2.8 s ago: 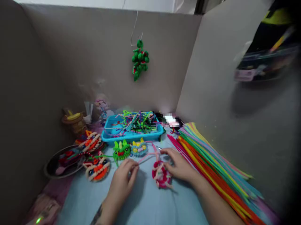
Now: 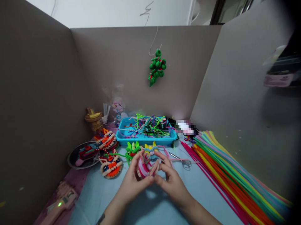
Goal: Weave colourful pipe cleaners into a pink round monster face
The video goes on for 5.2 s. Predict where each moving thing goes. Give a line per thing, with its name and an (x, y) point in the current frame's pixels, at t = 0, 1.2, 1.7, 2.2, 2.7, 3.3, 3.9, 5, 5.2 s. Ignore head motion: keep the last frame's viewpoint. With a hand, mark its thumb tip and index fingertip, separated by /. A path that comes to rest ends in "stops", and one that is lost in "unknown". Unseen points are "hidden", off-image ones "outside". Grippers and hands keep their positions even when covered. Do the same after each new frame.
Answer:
pink round pipe-cleaner monster face: (145, 166) (151, 168) (157, 165) (154, 172) (149, 188) (141, 158) (151, 165) stops
left hand: (153, 176)/(143, 151) (138, 181)/(130, 154) (143, 168)/(147, 163) (149, 180)/(148, 168) (144, 186)/(146, 166) (141, 165)/(140, 157) (134, 155)/(144, 157) (143, 166)/(142, 161) (144, 166)/(144, 161)
right hand: (152, 176)/(152, 174) (161, 168)/(160, 170) (166, 163)/(160, 156) (161, 164)/(157, 162) (164, 171)/(157, 157) (156, 167)/(155, 157) (160, 164)/(160, 154) (166, 165)/(164, 156) (165, 165)/(163, 155)

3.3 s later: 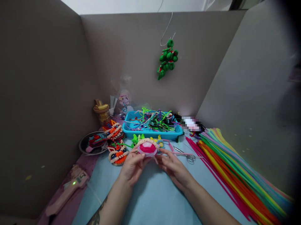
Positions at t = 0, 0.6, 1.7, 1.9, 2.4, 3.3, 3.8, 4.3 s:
pink round pipe-cleaner monster face: (148, 148) (157, 155) (158, 156) (159, 156) (150, 149) (148, 145) (148, 145) (143, 144)
left hand: (148, 154)/(146, 147) (141, 145)/(150, 148) (149, 155)/(148, 151) (151, 155)/(150, 151) (141, 150)/(143, 148) (138, 149)/(138, 147) (138, 150)/(138, 147) (141, 149)/(139, 145)
right hand: (162, 157)/(160, 149) (166, 155)/(165, 146) (172, 156)/(169, 148) (171, 155)/(169, 147) (181, 156)/(180, 155) unknown

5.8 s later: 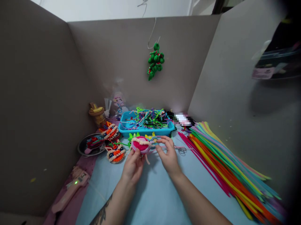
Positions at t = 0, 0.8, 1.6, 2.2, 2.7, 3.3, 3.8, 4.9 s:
pink round pipe-cleaner monster face: (141, 145) (148, 149) (123, 143) (135, 146) (146, 156) stops
long light pink pipe cleaner: (179, 149) (179, 149) (162, 150) (160, 142) (179, 151) (180, 153) (182, 153) (181, 155)
left hand: (141, 148)/(140, 144) (153, 163)/(142, 140) (125, 142)/(124, 133) (141, 150)/(133, 139) (155, 162)/(148, 148) (156, 164)/(150, 148) (154, 160)/(148, 146) (156, 163)/(151, 147)
right hand: (155, 146)/(154, 144) (152, 153)/(149, 154) (143, 161)/(139, 158) (163, 145)/(157, 144) (160, 153)/(156, 154) (156, 157)/(154, 157) (157, 154)/(155, 154) (154, 157)/(155, 159)

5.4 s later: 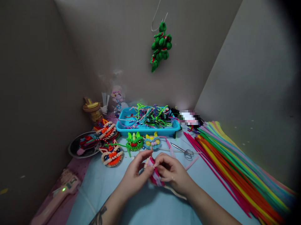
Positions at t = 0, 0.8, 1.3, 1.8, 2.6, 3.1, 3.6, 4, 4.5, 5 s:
pink round pipe-cleaner monster face: (154, 171) (154, 177) (154, 180) (150, 168) (150, 168) (148, 168) (154, 168) (155, 158) (146, 151) (146, 150)
long light pink pipe cleaner: (189, 167) (185, 165) (185, 166) (189, 164) (190, 163) (188, 157) (190, 156) (195, 160) (191, 170) (192, 173)
left hand: (153, 165)/(153, 153) (154, 168)/(154, 159) (152, 166)/(154, 163) (163, 183)/(155, 161) (160, 182)/(154, 157) (153, 182)/(152, 153) (149, 170)/(144, 148) (152, 159)/(149, 149) (143, 155)/(142, 152) (145, 159)/(144, 153)
right hand: (155, 165)/(156, 169) (158, 170)/(156, 178) (158, 170)/(152, 166) (163, 168)/(156, 164) (164, 167)/(159, 170) (163, 164)/(154, 156) (162, 158)/(160, 160) (163, 153)/(161, 154) (158, 160)/(154, 156) (160, 159)/(158, 160)

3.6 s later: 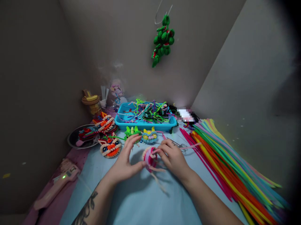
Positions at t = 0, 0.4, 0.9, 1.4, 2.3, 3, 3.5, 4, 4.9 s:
pink round pipe-cleaner monster face: (150, 159) (152, 149) (143, 143) (143, 142) (141, 143) stops
long light pink pipe cleaner: (184, 148) (188, 152) (184, 160) (185, 162) (182, 159) (183, 159) (182, 159) (181, 164) (149, 152)
left hand: (146, 160)/(142, 140) (149, 150)/(146, 142) (141, 146)/(140, 143) (143, 150)/(142, 145) (143, 151)/(141, 145) (143, 153)/(147, 148) (146, 155)/(147, 153) (143, 155)/(146, 148) (145, 155)/(148, 146)
right hand: (159, 150)/(156, 151) (160, 146)/(158, 147) (154, 152)/(151, 148) (157, 151)/(154, 151) (151, 156)/(149, 157) (151, 156)/(149, 158) (152, 156)/(150, 158) (148, 162)/(145, 162) (151, 155)/(146, 154)

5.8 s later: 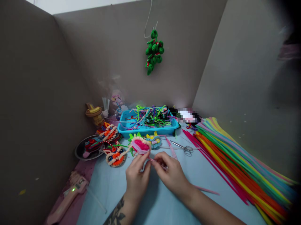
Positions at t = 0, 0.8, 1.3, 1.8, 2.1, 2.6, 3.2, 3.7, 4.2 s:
long light pink pipe cleaner: (197, 187) (151, 162) (150, 163) (152, 159) (153, 156) (154, 156) (152, 156) (188, 176) (189, 176)

